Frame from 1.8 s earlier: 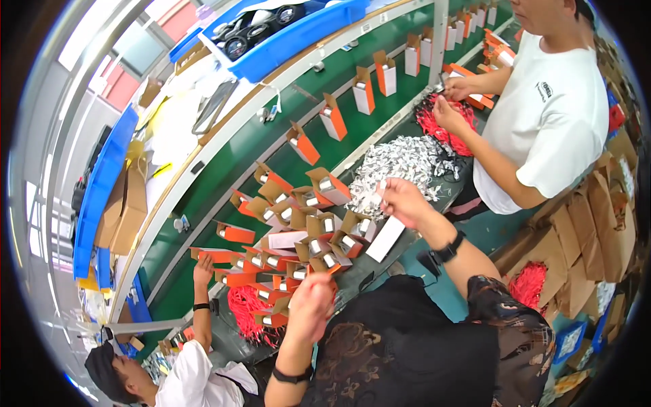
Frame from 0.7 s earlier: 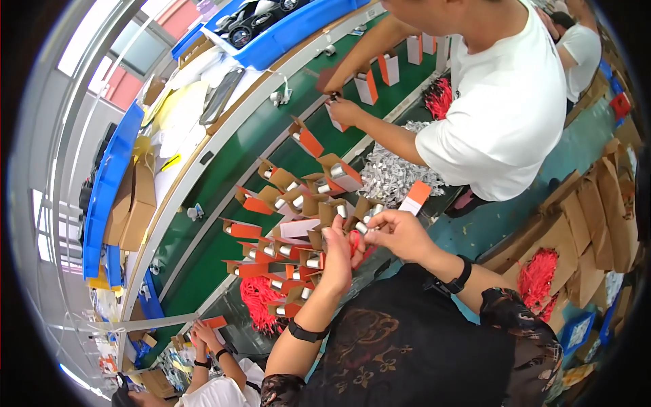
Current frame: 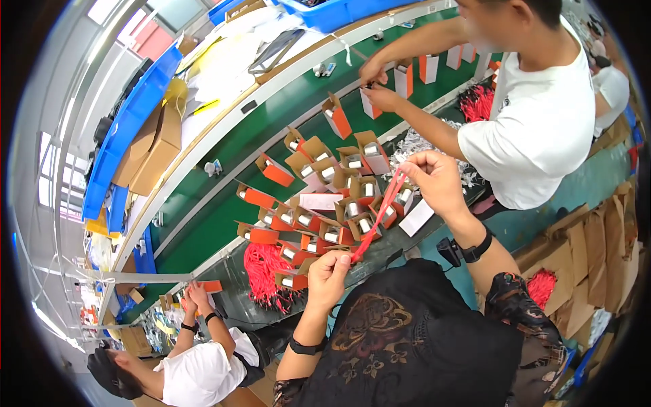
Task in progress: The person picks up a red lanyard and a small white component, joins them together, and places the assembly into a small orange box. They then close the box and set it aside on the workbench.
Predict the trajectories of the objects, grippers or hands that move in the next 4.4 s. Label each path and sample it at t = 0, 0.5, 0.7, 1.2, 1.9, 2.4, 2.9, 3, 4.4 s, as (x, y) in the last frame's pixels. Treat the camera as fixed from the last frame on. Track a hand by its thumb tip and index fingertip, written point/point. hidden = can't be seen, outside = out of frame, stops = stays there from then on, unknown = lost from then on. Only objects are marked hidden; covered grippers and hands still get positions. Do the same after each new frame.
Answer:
red lanyard: (380, 214) (338, 248) (325, 237) (349, 241) (343, 277) (337, 265) (325, 238) (324, 234) hidden
small white coiled cable: (404, 169) (379, 256) (376, 215) (341, 232) (348, 269) (329, 268) hidden hidden hidden
left hand: (346, 255)/(352, 257) (292, 235)/(304, 230) (313, 232)/(326, 227) (345, 243)/(342, 239) (344, 254)/(350, 254) (334, 255)/(339, 252) (330, 244)/(325, 242) (326, 245)/(322, 242) (351, 281)/(345, 275)
right hand: (404, 166)/(406, 168) (380, 253)/(383, 255) (378, 229)/(376, 226) (354, 238)/(350, 233) (357, 258)/(354, 255) (339, 252)/(337, 248) (337, 242)/(327, 225) (332, 235)/(328, 230) (379, 88)/(379, 86)

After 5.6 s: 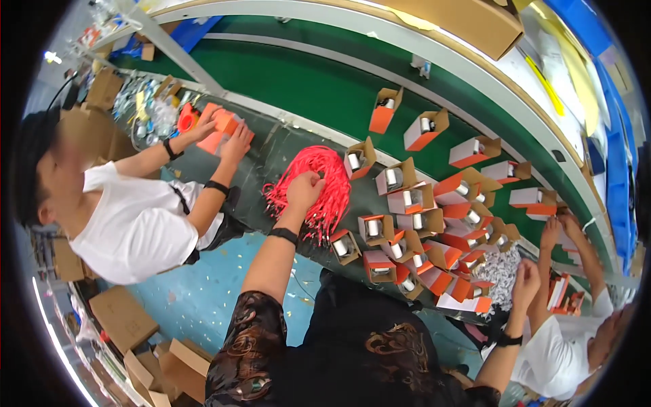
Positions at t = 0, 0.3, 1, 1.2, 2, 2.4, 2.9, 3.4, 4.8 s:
red lanyard: hidden hidden (284, 216) (382, 404) (459, 356) (470, 346) (410, 335) hidden (452, 342)
left hand: (323, 183)/(317, 180) (328, 179)/(321, 177) (217, 286)/(237, 277) outside (463, 377)/(466, 368) (435, 346)/(428, 352) (410, 338)/(409, 337) (439, 334)/(434, 329) (463, 332)/(463, 332)
right hand: (522, 266)/(523, 263) (498, 316)/(500, 313) (498, 314)/(500, 310) (504, 322)/(507, 318) outside (508, 334)/(498, 340) (477, 270)/(477, 267) (510, 278)/(515, 273) (469, 338)/(472, 340)

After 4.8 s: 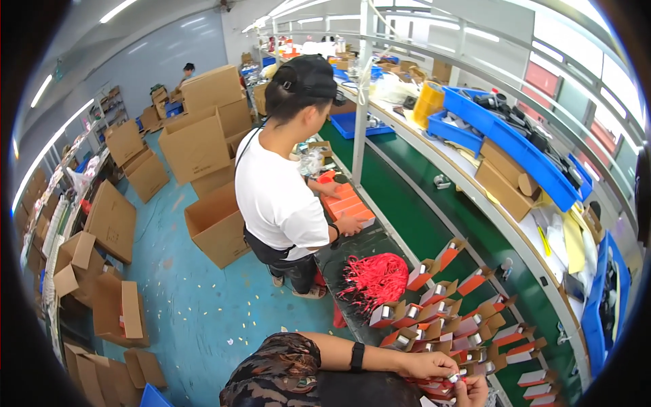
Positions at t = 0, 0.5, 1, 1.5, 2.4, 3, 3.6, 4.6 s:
red lanyard: (444, 385) (455, 390) outside (427, 394) (443, 384) (425, 323) hidden hidden
small white coiled cable: (455, 377) (464, 382) outside (424, 397) (441, 379) (427, 331) hidden hidden
small orange and white box: (420, 275) (420, 275) (420, 275) (420, 275) (420, 275) (420, 275) (418, 276) (398, 225)
left hand: (456, 375)/(453, 382) (447, 393)/(446, 389) (430, 402)/(437, 399) (430, 391)/(434, 385) (434, 384)/(435, 388) (427, 325)/(432, 323) (423, 269)/(422, 262) (403, 226)/(401, 220)
right hand: (459, 381)/(460, 384) (467, 388)/(470, 386) outside (431, 401)/(434, 397) (438, 393)/(444, 390) (420, 365)/(430, 347) outside outside

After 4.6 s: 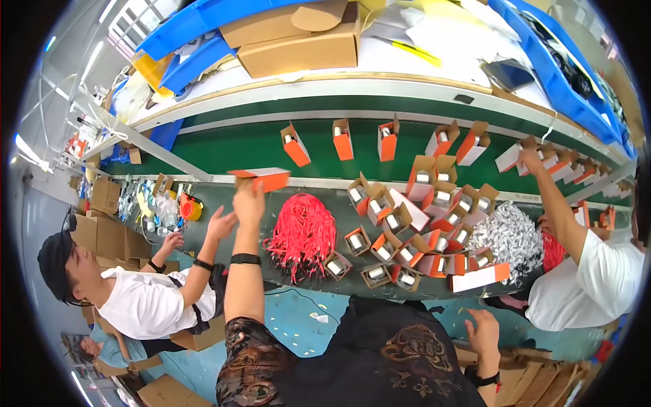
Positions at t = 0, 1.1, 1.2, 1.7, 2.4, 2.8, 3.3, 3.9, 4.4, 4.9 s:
small orange and white box: (260, 180) (249, 189) (187, 214) (187, 214) (187, 214) (187, 214) (187, 214) (187, 214) (187, 214) hidden
red lanyard: hidden hidden hidden hidden hidden (284, 205) (235, 221) (368, 329) (449, 306) (420, 322)
small white coiled cable: hidden hidden hidden hidden (510, 263) (495, 331) (487, 268) (391, 325) (497, 286) (453, 295)
left hand: (261, 183)/(254, 179) (258, 205)/(243, 202) (260, 222)/(248, 220) (288, 306)/(282, 308) (291, 231)/(289, 227) (289, 211)/(289, 212) (217, 213)/(216, 209) (358, 336)/(359, 326) (425, 331)/(431, 325) (394, 282)/(410, 290)
right hand: (467, 322)/(470, 311) (473, 320)/(476, 313) (488, 297)/(488, 293) (486, 233)/(489, 227) (519, 261)/(517, 261) (510, 319)/(507, 321) (498, 270)/(491, 268) (373, 336)/(370, 333) (491, 275)/(491, 282) (444, 303)/(441, 293)

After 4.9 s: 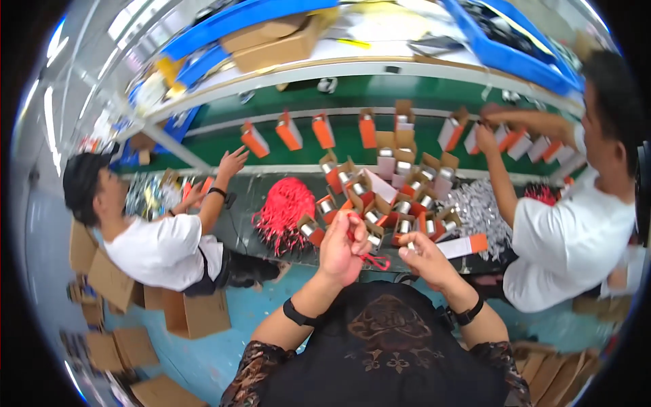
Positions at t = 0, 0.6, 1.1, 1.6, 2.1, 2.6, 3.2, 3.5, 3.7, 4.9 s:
red lanyard: (368, 256) (389, 238) (389, 235) (403, 238) (404, 226) (405, 213) (388, 240) hidden hidden hidden
small white coiled cable: (411, 246) (392, 230) (384, 237) (404, 226) (400, 220) (396, 214) (393, 250) hidden hidden hidden
small orange and white box: (332, 173) (332, 173) (332, 173) (332, 173) (332, 173) (332, 173) (332, 173) (332, 173) (332, 173) (342, 164)
left hand: (341, 214)/(355, 221) (385, 241)/(380, 224) (389, 244)/(386, 229) (395, 247)/(395, 247) (393, 265)/(393, 261) (399, 220)/(397, 218) (386, 249)/(393, 238) (382, 240)/(378, 203) (381, 236)/(371, 200) (348, 185)/(345, 160)
right hand: (401, 252)/(400, 246) (398, 237)/(395, 232) (397, 239)/(391, 235) (411, 238)/(413, 232) (407, 274)/(410, 268) (419, 211)/(418, 208) (400, 241)/(403, 235) (387, 227)/(385, 203) (385, 226)/(385, 210) (344, 178)/(345, 175)

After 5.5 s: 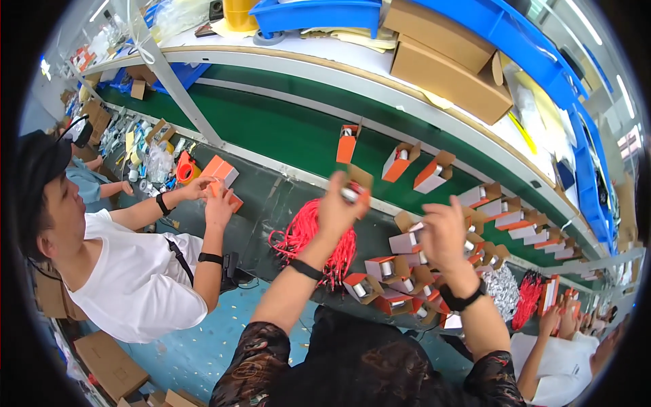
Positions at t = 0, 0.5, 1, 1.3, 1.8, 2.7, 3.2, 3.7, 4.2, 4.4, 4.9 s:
small orange and white box: (354, 188) (273, 190) (307, 213) (307, 213) hidden hidden hidden hidden hidden hidden hidden
red lanyard: hidden hidden hidden hidden hidden (304, 210) (381, 310) (460, 340) (512, 313) (511, 317) (475, 345)
small white coiled cable: hidden hidden hidden (476, 286) (481, 314) (471, 345) (487, 324) (488, 304) (552, 305) (543, 314) (486, 324)
left hand: (360, 199)/(342, 175) (268, 187)/(246, 182) (280, 239)/(267, 240) (299, 318)/(294, 313) (316, 288)/(312, 284) (298, 205)/(300, 204) (356, 316)/(366, 307) (448, 379)/(444, 364) (477, 326)/(475, 325) (473, 312)/(470, 315) (499, 302)/(495, 307)
right hand: (430, 226)/(427, 221) (498, 319)/(502, 313) (479, 300)/(481, 299) (472, 288)/(475, 287) (486, 315)/(487, 307) (471, 350)/(473, 344) (489, 325)/(489, 321) (481, 321)/(481, 319) (546, 319)/(544, 320) (540, 323)/(539, 322) (481, 336)/(475, 330)

